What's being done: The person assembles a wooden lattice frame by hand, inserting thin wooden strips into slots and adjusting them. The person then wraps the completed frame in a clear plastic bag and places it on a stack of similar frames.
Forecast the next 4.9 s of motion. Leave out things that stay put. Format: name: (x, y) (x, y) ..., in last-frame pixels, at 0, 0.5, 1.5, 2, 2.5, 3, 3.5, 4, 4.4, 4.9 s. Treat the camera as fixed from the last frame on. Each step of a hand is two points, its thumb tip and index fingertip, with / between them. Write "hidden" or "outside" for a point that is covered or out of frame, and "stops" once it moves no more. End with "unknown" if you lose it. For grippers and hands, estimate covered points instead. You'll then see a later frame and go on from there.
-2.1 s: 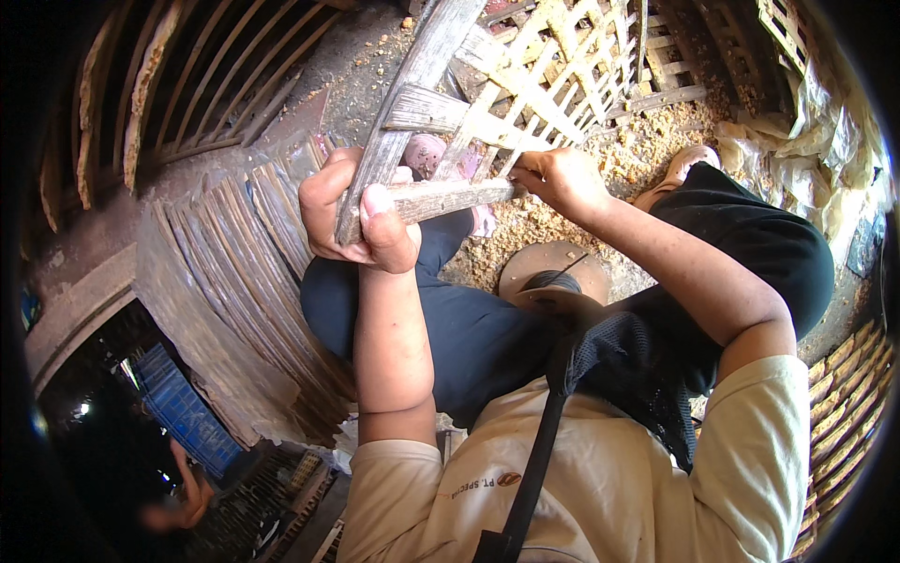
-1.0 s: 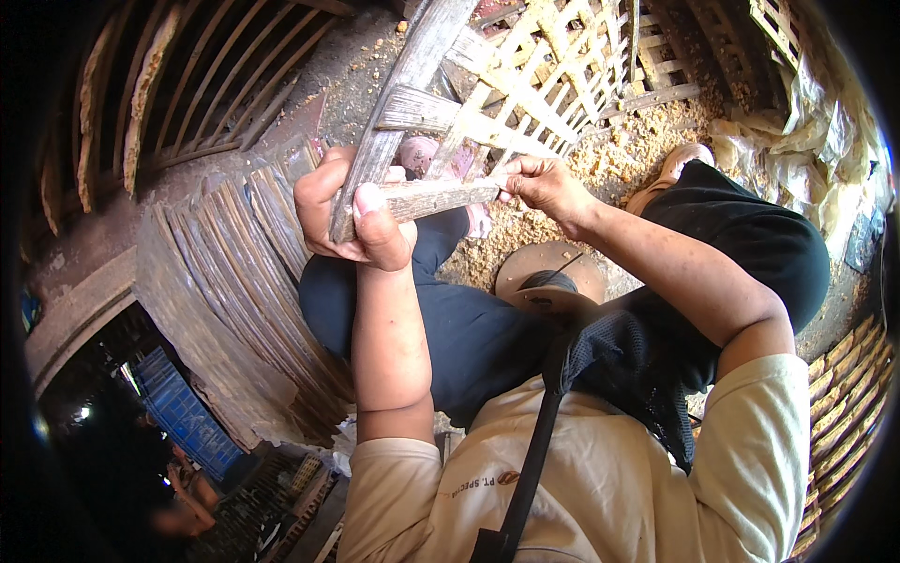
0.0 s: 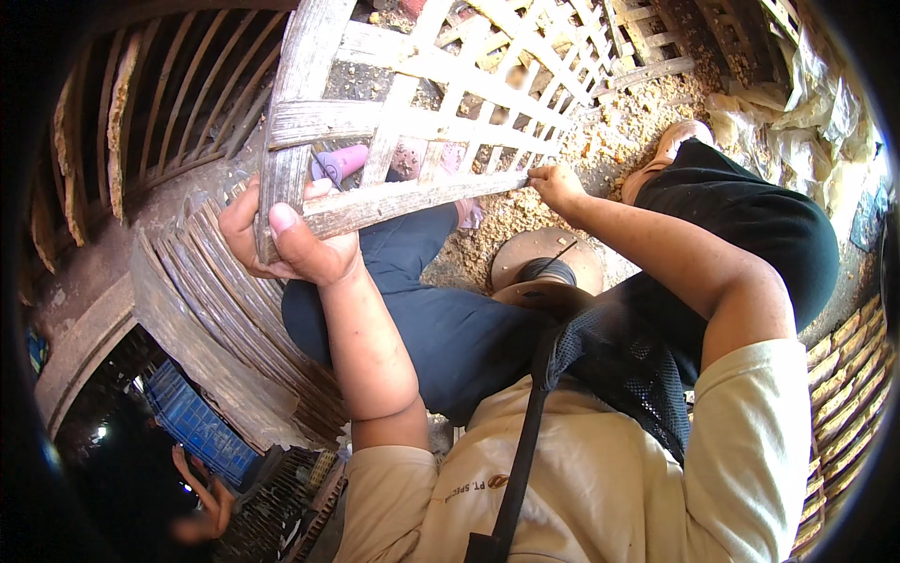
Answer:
left hand: (282, 207)/(274, 183) (279, 208)/(276, 188) (290, 213)/(288, 191) (290, 210)/(276, 183) (299, 226)/(294, 194) (307, 224)/(293, 198) (303, 219)/(289, 195) (303, 220)/(288, 196) (301, 228)/(295, 192) (299, 216)/(285, 191)
right hand: (529, 181)/(530, 172) (541, 176)/(535, 168) (514, 179)/(502, 176) (517, 195)/(513, 181) (520, 178)/(509, 169) (532, 180)/(515, 169) (508, 174)/(508, 182) (529, 168)/(524, 168) (547, 184)/(532, 175) (534, 179)/(538, 177)

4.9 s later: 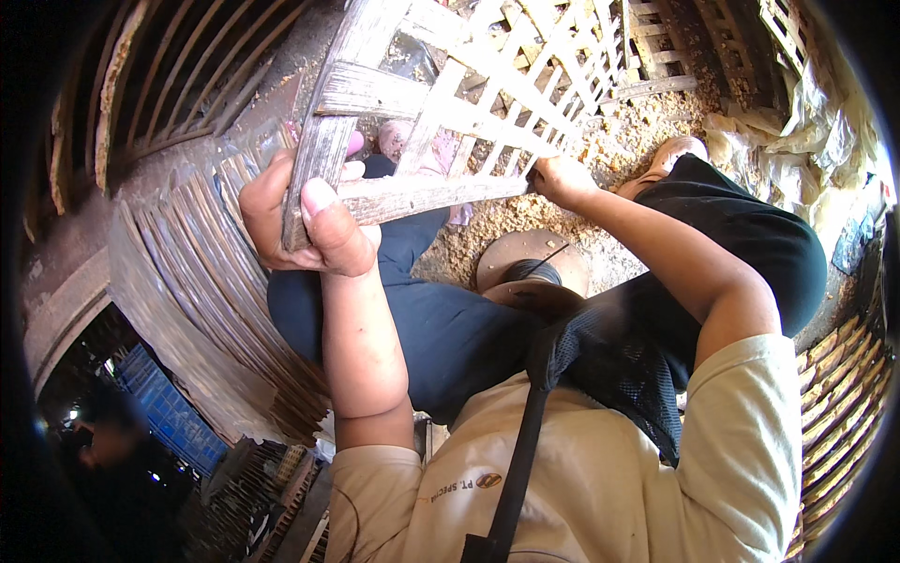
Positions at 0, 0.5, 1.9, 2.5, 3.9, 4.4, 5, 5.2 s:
woven bamboo lattice frame: (495, 82) (495, 80) (492, 71) (508, 76) (515, 74) (516, 77) (512, 57) (507, 46)
left hand: (314, 183)/(298, 156) (307, 180)/(290, 157) (275, 155)/(270, 141) (319, 125)/(309, 119) (318, 123)/(311, 113) (317, 126)/(307, 112) (316, 103)/(314, 92) (318, 89)/(315, 79)
right hand: (532, 180)/(535, 178) (560, 185)/(555, 179) (524, 166)/(514, 161) (545, 184)/(550, 169) (534, 174)/(528, 168) (564, 198)/(556, 175) (534, 172)/(536, 154) (526, 173)/(534, 152)

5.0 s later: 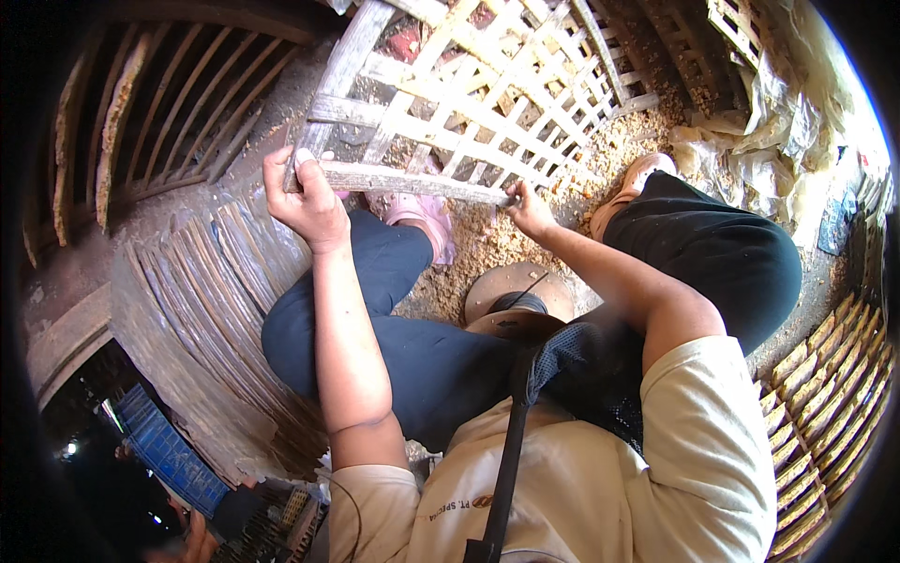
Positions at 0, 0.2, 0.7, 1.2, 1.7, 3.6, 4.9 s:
woven bamboo lattice frame: (475, 101) (470, 91) (500, 85) (444, 187) (445, 143) (479, 166) (480, 152)
left hand: (302, 158)/(299, 148) (303, 146)/(300, 135) (287, 186)/(277, 166) (278, 225)/(264, 200) (224, 207)/(252, 147) (348, 242)/(290, 186) (340, 230)/(285, 174)
right hand: (509, 208)/(510, 191) (502, 209)/(508, 189) (486, 187)/(481, 174) (594, 263)/(597, 224) (518, 302)/(482, 274) (519, 59)/(531, 48) (529, 36)/(529, 44)

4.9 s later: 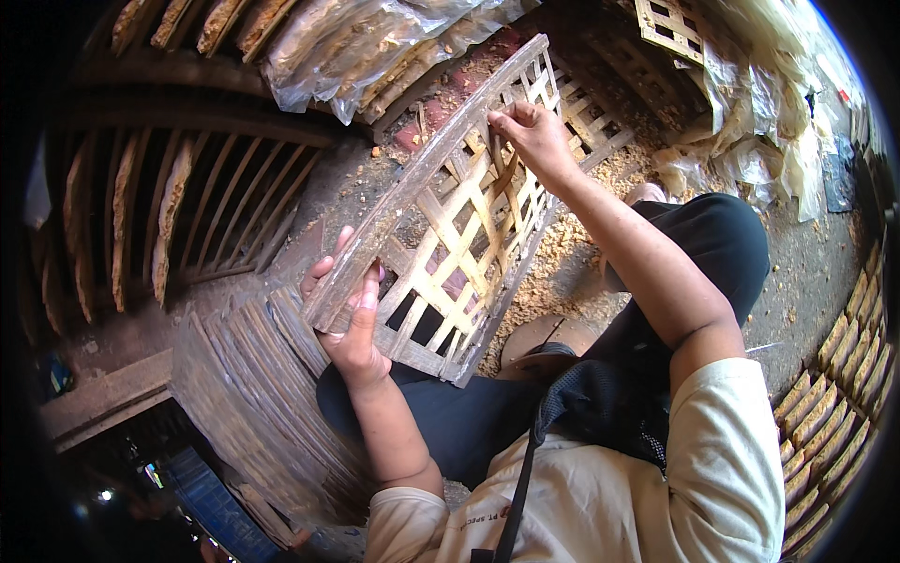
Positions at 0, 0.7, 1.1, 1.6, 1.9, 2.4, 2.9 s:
left hand: (368, 293)/(326, 257) (360, 299)/(314, 258) (358, 301)/(313, 265) (348, 299)/(307, 262) stops
right hand: (491, 119)/(495, 125) (490, 76)/(518, 43) (498, 82)/(514, 63) (503, 95)/(496, 82) (499, 96)/(495, 69) (501, 89)/(496, 73) (495, 85)/(499, 69)

